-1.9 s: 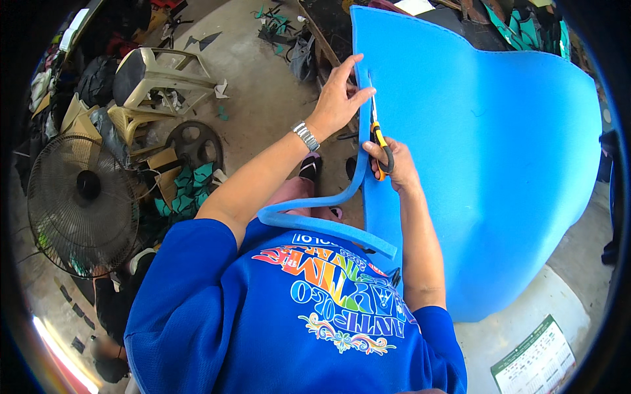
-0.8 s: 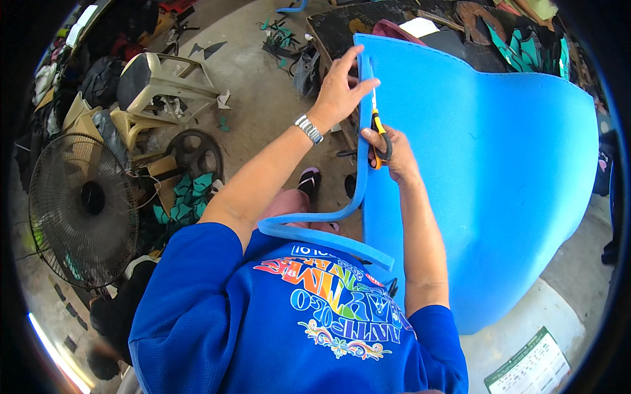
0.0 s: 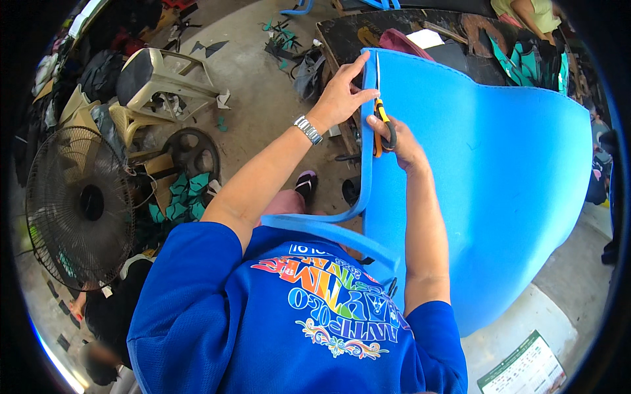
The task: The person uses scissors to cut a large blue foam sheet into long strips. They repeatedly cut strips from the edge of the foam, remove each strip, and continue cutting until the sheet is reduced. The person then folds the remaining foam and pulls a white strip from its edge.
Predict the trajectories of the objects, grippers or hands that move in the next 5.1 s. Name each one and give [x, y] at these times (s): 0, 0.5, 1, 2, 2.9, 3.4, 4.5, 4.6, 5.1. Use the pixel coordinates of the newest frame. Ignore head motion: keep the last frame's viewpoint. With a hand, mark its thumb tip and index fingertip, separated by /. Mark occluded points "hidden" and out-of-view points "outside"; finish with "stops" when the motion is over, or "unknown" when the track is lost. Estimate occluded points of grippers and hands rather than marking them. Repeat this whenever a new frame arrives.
large blue foam sheet: [475, 189] [485, 197] [485, 197] [485, 197] [485, 197] [485, 197] [485, 197] [485, 197] [475, 246]
yellow and black scissors: [380, 106] [386, 110] [448, 136] [436, 168] [370, 84] [364, 73] [392, 76] stops
long blue foam strip: [306, 219] [353, 186] [261, 41] outside outside stops
left hand: [374, 95]/[368, 53] [335, 85]/[334, 86] unknown
right hand: [366, 116]/[371, 128] [370, 122]/[374, 129] [429, 138]/[433, 150] [415, 174]/[425, 189] [352, 100]/[365, 118] [344, 94]/[357, 99] [398, 292]/[402, 282] [406, 294]/[413, 282] [525, 318]/[533, 319]

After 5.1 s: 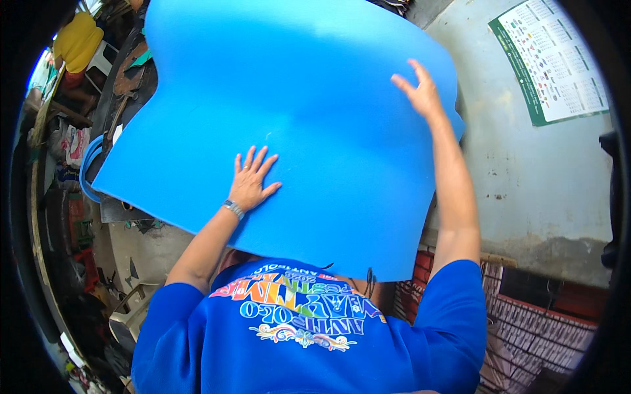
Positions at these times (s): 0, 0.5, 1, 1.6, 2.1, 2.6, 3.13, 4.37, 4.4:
large blue foam sheet: [296, 133] [304, 119] [316, 139] [325, 166] [321, 190] [305, 167] [309, 165] [296, 162] [296, 161]
left hand: [279, 185]/[275, 157] [275, 189]/[270, 159] [281, 173]/[273, 149] [296, 301]/[280, 264] [324, 263]/[304, 224] [272, 227]/[258, 216] [288, 192]/[269, 193] [268, 192]/[274, 193] [254, 190]/[261, 191]
right hand: [393, 79]/[409, 62] [458, 59]/[450, 64] [511, 208]/[499, 188] [388, 279]/[382, 275] [419, 315]/[358, 269] [305, 210]/[295, 178] [302, 196]/[306, 178] [297, 197]/[282, 162] [299, 195]/[284, 158]

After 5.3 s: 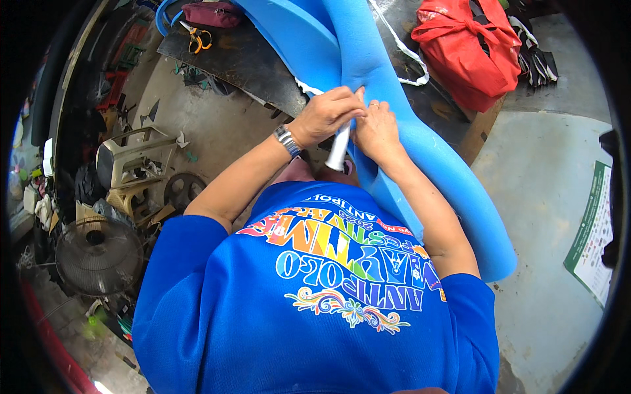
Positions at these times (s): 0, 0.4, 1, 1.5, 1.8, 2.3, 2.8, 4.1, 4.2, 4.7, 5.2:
large blue foam sheet: [380, 98] [376, 100] [380, 112] [380, 105] stops
white plastic strip: [340, 133] [336, 124] [402, 83] [395, 69] [390, 86] [354, 118] [340, 115] [323, 92] [328, 94] [324, 103] [310, 102]
left hand: [354, 115]/[360, 112] [322, 119]/[337, 106] [383, 82]/[381, 79] [385, 79]/[384, 75] [382, 95]/[386, 87] [354, 98]/[360, 88] [345, 103]/[346, 88] [356, 79]/[361, 78] [356, 80]/[359, 79] [354, 89]/[357, 87] [352, 89]/[354, 88]
right hand: [357, 126]/[362, 89] [359, 132]/[367, 87] [377, 115]/[377, 96] [401, 62]/[399, 62] [387, 78]/[377, 73] [372, 107]/[361, 90] [399, 54]/[388, 62] [374, 80]/[361, 65] [386, 82]/[381, 74] [373, 90]/[379, 90] [381, 70]/[384, 82]

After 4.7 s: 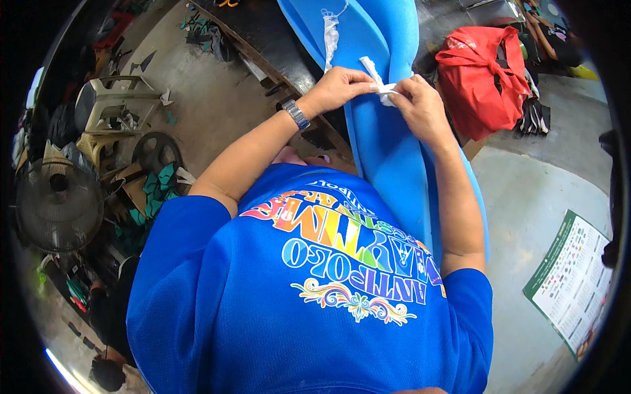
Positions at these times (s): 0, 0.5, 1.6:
left hand: [374, 88]/[376, 87] [373, 87]/[372, 87] [352, 84]/[361, 91]
right hand: [394, 94]/[398, 96] [412, 79]/[409, 91] [405, 116]/[419, 116]

